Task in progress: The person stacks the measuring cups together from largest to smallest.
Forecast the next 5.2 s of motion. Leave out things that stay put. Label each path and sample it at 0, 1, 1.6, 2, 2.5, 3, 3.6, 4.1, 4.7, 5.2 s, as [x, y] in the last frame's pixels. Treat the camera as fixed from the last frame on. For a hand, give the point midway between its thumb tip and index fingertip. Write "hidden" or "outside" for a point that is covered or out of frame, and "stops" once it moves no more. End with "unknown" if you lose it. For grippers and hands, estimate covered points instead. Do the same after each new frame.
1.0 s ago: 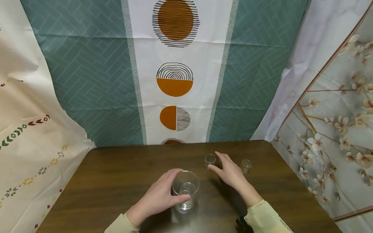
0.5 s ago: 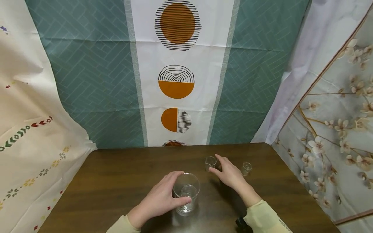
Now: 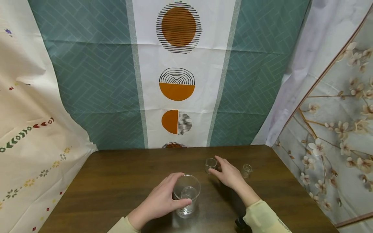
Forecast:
medium clear glass measuring cup: [211, 166] [211, 166] [211, 168] [210, 168] [210, 168] [210, 168] [210, 170] [209, 171] [207, 171] [206, 172]
right hand: [211, 163] [209, 163] [209, 163] [209, 163] [208, 163] [208, 164] [209, 166] [207, 167] [205, 166] [204, 169]

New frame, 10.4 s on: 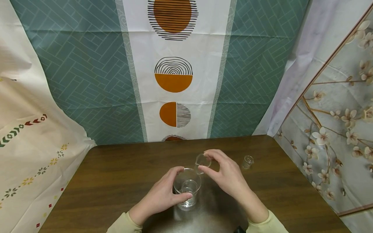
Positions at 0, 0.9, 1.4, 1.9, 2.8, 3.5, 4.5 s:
medium clear glass measuring cup: [203, 164] [198, 169] [195, 172] [192, 177] [191, 179] [191, 180] [190, 182]
right hand: [200, 162] [194, 167] [191, 171] [188, 175] [188, 177] [187, 177] [186, 180]

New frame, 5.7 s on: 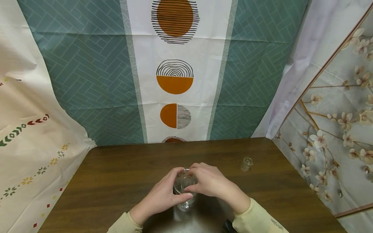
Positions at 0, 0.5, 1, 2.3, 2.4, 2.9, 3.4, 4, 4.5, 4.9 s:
right hand: [186, 187] [185, 188] [186, 189] [185, 188] [185, 187] [185, 185] [186, 182] [187, 179] [188, 176] [189, 175]

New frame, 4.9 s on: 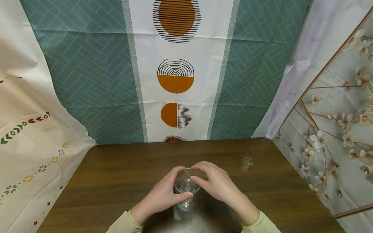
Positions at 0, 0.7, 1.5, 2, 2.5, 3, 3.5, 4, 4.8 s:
right hand: [189, 174] [190, 175] [193, 175] [196, 175] [199, 175] [203, 173] [209, 171] [212, 170] [211, 174]

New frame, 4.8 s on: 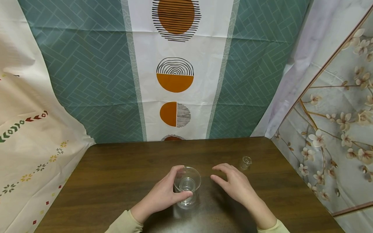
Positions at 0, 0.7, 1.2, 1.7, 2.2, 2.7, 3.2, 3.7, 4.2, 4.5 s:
right hand: [210, 173] [214, 169] [216, 166] [221, 163] [229, 161] [234, 160] [238, 159] [240, 160] stops

